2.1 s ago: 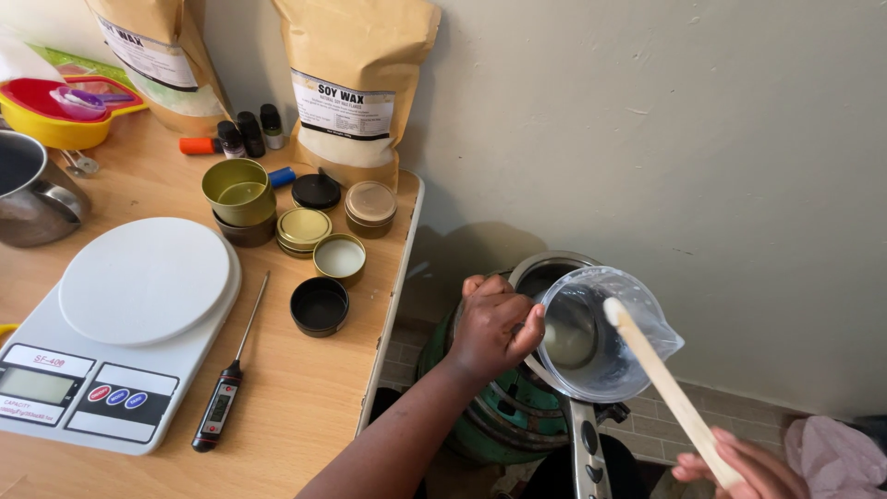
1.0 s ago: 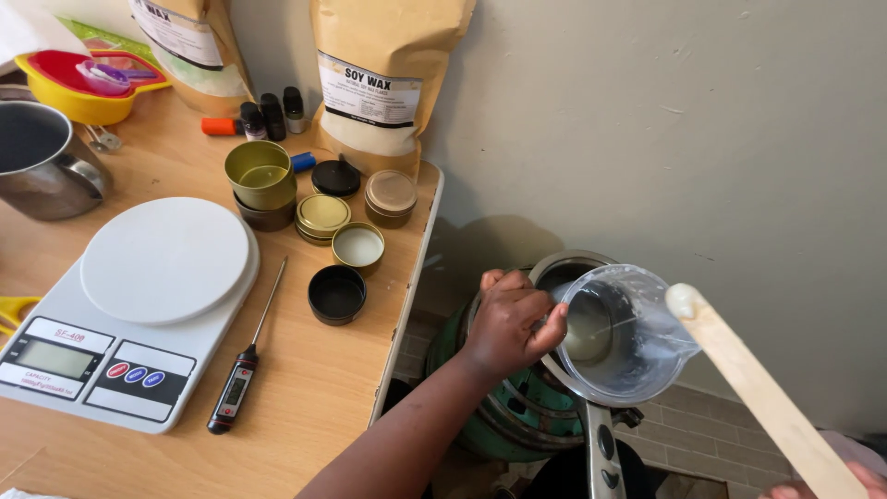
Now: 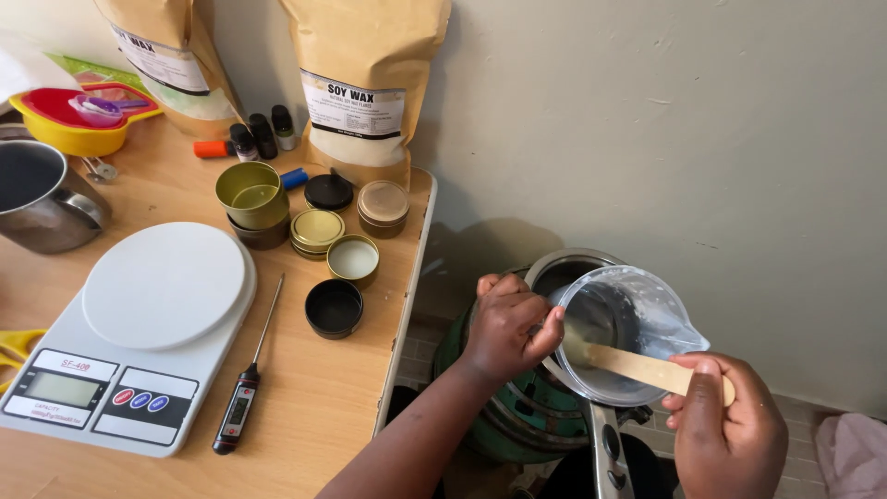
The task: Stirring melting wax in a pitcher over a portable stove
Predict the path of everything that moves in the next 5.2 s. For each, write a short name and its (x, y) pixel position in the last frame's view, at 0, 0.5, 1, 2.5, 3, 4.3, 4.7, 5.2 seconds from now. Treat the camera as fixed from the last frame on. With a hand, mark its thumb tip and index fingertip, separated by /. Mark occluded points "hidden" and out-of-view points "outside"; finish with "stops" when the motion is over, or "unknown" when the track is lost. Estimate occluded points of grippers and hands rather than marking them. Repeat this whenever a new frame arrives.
flat wooden stirring stick: (654, 371) (634, 350) (648, 377) (664, 354) (629, 355) (665, 348) (634, 372) (646, 357)
right hand: (701, 373)/(676, 369) (643, 369)/(635, 342) (682, 387)/(666, 376) (679, 377)/(672, 359) (647, 379)/(640, 354) (690, 371)/(685, 355) (668, 382)/(659, 371) (684, 374)/(677, 363)

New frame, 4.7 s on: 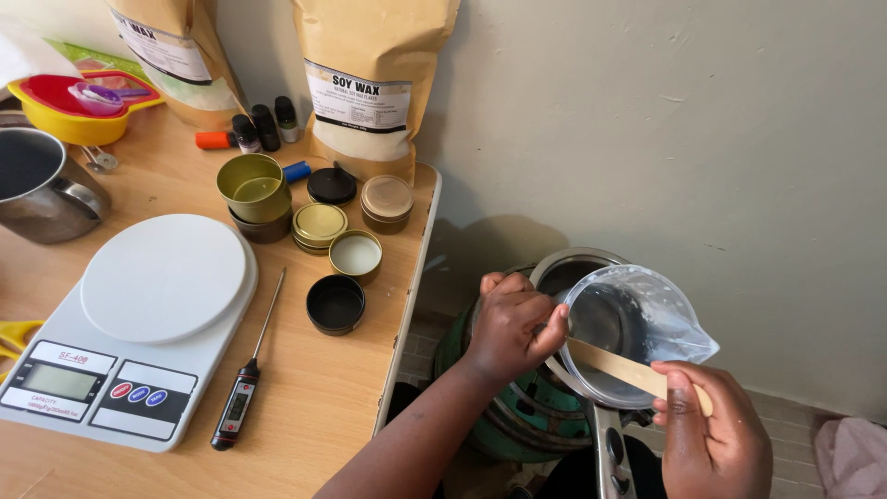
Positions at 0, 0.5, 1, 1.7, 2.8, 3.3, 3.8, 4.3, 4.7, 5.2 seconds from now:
flat wooden stirring stick: (638, 374) (649, 359) (665, 371) (652, 365) (652, 347) (654, 343) (639, 345) (636, 374) (684, 365) (651, 372)
right hand: (672, 385)/(663, 373) (688, 378)/(681, 366) (691, 391)/(682, 376) (691, 389)/(678, 368) (654, 390)/(658, 391) (676, 383)/(709, 333) (654, 380)/(647, 353) (658, 386)/(656, 394) (705, 382)/(707, 370) (693, 376)/(670, 369)

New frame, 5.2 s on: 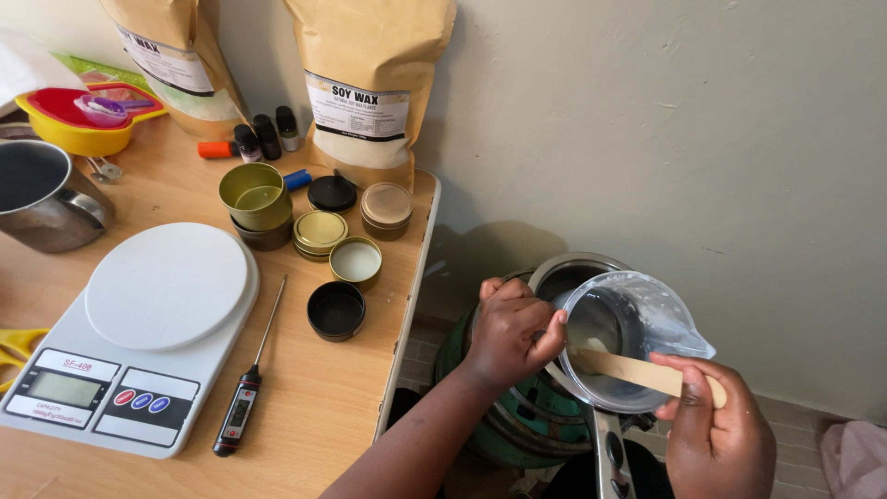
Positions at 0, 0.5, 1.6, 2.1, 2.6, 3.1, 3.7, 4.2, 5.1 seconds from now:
flat wooden stirring stick: (649, 374) (653, 349) (670, 373) (666, 359) (674, 366) (643, 380) (656, 405) (652, 448) (649, 474)
left hand: (559, 315)/(553, 329) (561, 314)/(552, 332) (560, 315)/(553, 331) (561, 316)/(552, 334) (561, 317)/(553, 334) (560, 314)/(549, 335) (561, 318)/(550, 334) (569, 322)/(552, 347) (564, 321)/(550, 348)
right hand: (690, 379)/(668, 371) (657, 377)/(659, 373) (696, 380)/(691, 385) (681, 385)/(682, 372) (705, 393)/(699, 366) (686, 400)/(688, 368) (684, 488)/(676, 452) outside outside

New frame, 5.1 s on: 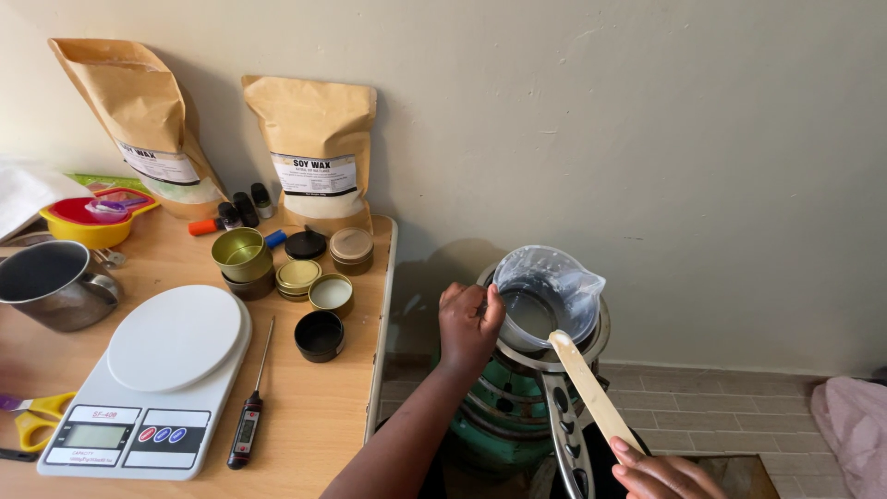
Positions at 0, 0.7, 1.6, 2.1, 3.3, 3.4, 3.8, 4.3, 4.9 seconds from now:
flat wooden stirring stick: (601, 410) (672, 399) (637, 396) (646, 399) (677, 367) (669, 365) (629, 354) (609, 336) (608, 359)
left hand: (495, 292)/(490, 314) (500, 301)/(493, 320) (495, 294)/(489, 318) (493, 292)/(488, 316) (506, 303)/(500, 312) (508, 304)/(501, 314) (508, 305)/(501, 317) (497, 301)/(492, 308) (496, 296)/(494, 300)
right hand: (625, 487)/(626, 470) (738, 464)/(725, 428) (700, 452)/(679, 430) (711, 462)/(693, 437) (742, 387)/(711, 367) (734, 384)/(705, 368) (709, 363)/(670, 356) (635, 359)/(643, 330) (661, 401)/(659, 363)

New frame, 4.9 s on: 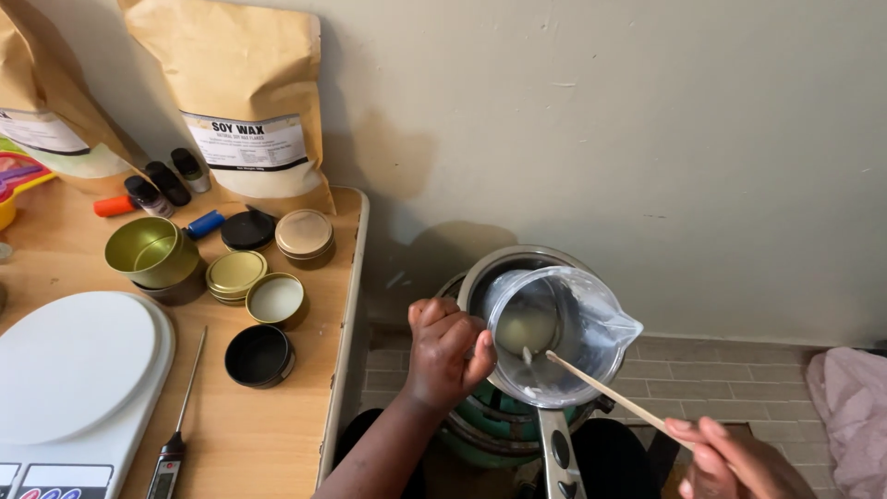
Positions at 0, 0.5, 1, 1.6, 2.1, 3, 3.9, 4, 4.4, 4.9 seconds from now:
flat wooden stirring stick: (631, 406) (609, 395) (601, 425) (627, 423) (633, 398) (593, 419) (587, 336) (580, 330) (609, 356) (567, 350)
right hand: (701, 471)/(704, 425) (664, 439)/(650, 391) (675, 486)/(669, 436) (703, 469)/(677, 422) (692, 447)/(667, 403) (651, 495)/(634, 443) (599, 374)/(590, 357) (595, 374)/(585, 354) (634, 370)/(631, 326) (587, 365)/(579, 337)

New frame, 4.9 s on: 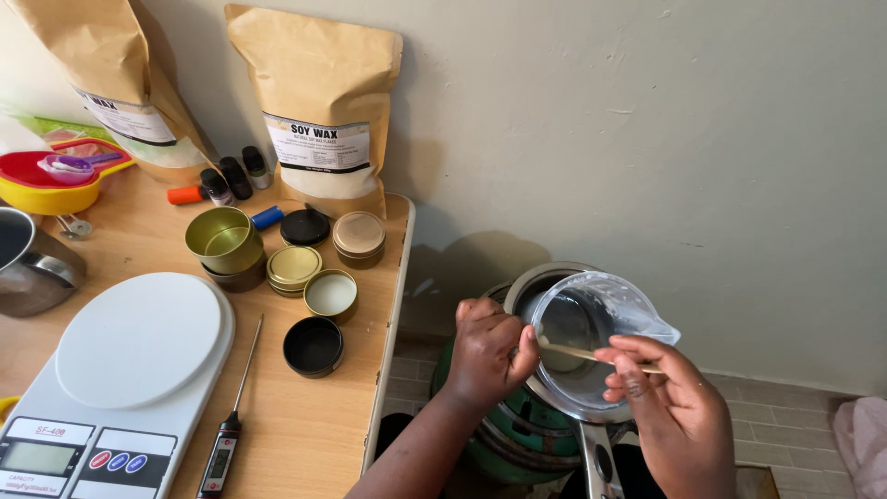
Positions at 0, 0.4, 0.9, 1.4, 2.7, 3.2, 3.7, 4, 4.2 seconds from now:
flat wooden stirring stick: (603, 356) (622, 337) (645, 362) (662, 362) (626, 365) (678, 354) (684, 365) (683, 343) (688, 346)
right hand: (623, 370)/(615, 345) (640, 369)/(634, 332) (664, 381)/(666, 367) (676, 384)/(703, 357) (650, 394)/(669, 376) (708, 377)/(740, 367) (716, 388)/(733, 371) (717, 359)/(748, 347) (723, 352)/(747, 329)

